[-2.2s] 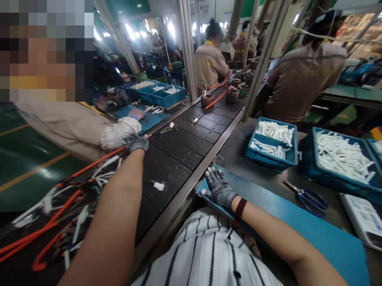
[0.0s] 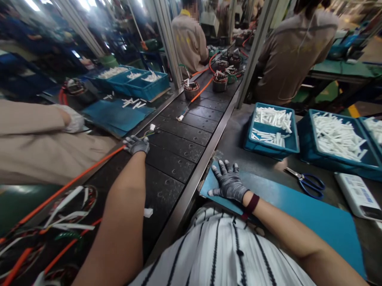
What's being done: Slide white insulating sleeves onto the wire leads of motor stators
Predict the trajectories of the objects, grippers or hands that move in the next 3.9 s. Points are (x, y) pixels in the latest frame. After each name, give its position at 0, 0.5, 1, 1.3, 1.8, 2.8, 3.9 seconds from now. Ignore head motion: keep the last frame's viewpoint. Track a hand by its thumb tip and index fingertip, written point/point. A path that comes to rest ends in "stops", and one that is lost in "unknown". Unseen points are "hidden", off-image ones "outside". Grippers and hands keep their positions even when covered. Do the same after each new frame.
right hand: (208, 195)/(213, 167) (208, 191)/(213, 168) (210, 182)/(213, 167) stops

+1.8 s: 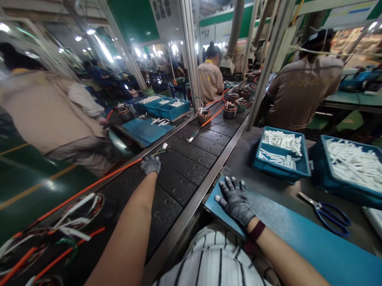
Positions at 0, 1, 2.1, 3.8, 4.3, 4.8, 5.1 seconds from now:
copper-wound stator with orange cable: (204, 117) (203, 112) hidden (247, 177) (242, 178) (244, 177) (246, 177)
left hand: (157, 157)/(152, 158) (204, 122)/(199, 116) unknown
right hand: (216, 196)/(220, 182) (215, 200)/(217, 186) (216, 197)/(221, 182) (249, 198)/(249, 203) unknown

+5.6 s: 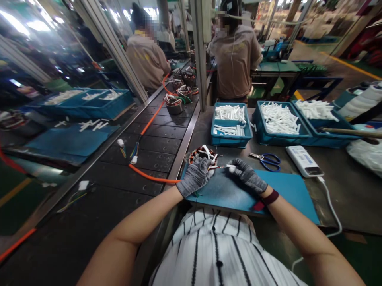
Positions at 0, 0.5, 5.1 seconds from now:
copper-wound stator with orange cable: (203, 160) (200, 161) (145, 172)
white insulating sleeve: (227, 166) (214, 169) hidden
left hand: (211, 169)/(212, 163) (212, 171)/(215, 163) (157, 166)/(154, 158)
right hand: (228, 169)/(227, 167) (216, 172)/(212, 175) (230, 167)/(228, 166)

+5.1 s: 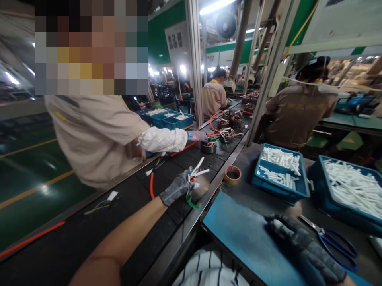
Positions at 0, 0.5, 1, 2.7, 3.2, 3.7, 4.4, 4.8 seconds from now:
copper-wound stator with orange cable: (196, 187) (165, 181) (141, 206) stops
tape roll with orange-yellow core: (232, 176) (231, 175) (224, 175) (219, 196) (223, 210) (252, 211) (254, 208) (254, 215)
left hand: (199, 183)/(198, 175) (173, 181)/(170, 171) (212, 177)/(218, 177) (209, 199)/(209, 191) (222, 215)/(224, 207) (243, 221)/(244, 216) (241, 209)/(239, 200) (241, 210)/(242, 203)
right hand: (273, 221)/(269, 218) (230, 185)/(228, 176) (226, 192)/(224, 180) (223, 210)/(221, 181) (229, 224)/(224, 192) (261, 210)/(255, 188) (275, 233)/(256, 188) (262, 245)/(251, 197)

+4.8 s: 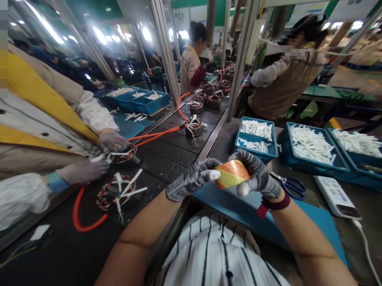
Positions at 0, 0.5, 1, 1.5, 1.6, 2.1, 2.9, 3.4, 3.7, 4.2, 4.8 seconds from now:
tape roll with orange-yellow core: (232, 174) (234, 178) (232, 184) (229, 176) (229, 176) (238, 174) (237, 182) (238, 183) (238, 180) (236, 191) (221, 179)
left hand: (221, 175)/(223, 169) (227, 175)/(225, 175) (228, 177)/(220, 178) (222, 170)/(224, 168) (223, 171)/(224, 167) (226, 183)/(237, 169) (231, 174)/(229, 175) (232, 182)/(233, 169) (230, 167)/(226, 166) (234, 182)/(231, 178) (222, 139)/(215, 143)
right hand: (239, 197)/(230, 163) (245, 203)/(235, 167) (233, 210)/(230, 174) (222, 194)/(224, 166) (221, 194)/(224, 166) (241, 197)/(233, 166) (237, 198)/(229, 174) (243, 185)/(232, 170) (248, 166)/(236, 164) (243, 184)/(230, 173) (219, 193)/(236, 172)

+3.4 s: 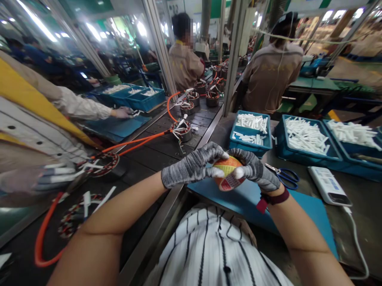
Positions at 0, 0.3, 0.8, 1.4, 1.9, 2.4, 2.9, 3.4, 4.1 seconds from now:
tape roll with orange-yellow core: (229, 172) (229, 169) (227, 180) (212, 169) (205, 172) (196, 174) (212, 176) (198, 177) (195, 174)
left hand: (222, 171)/(223, 159) (221, 157)/(217, 157) (224, 172)/(223, 168) (211, 129)/(205, 134) unknown
right hand: (232, 173)/(224, 160) (238, 155)/(228, 155) (232, 172)/(222, 163) (211, 183)/(226, 162) (204, 184)/(201, 175) (193, 173)/(190, 167) (212, 174)/(208, 169) (196, 168)/(191, 166) (194, 172)/(190, 171)

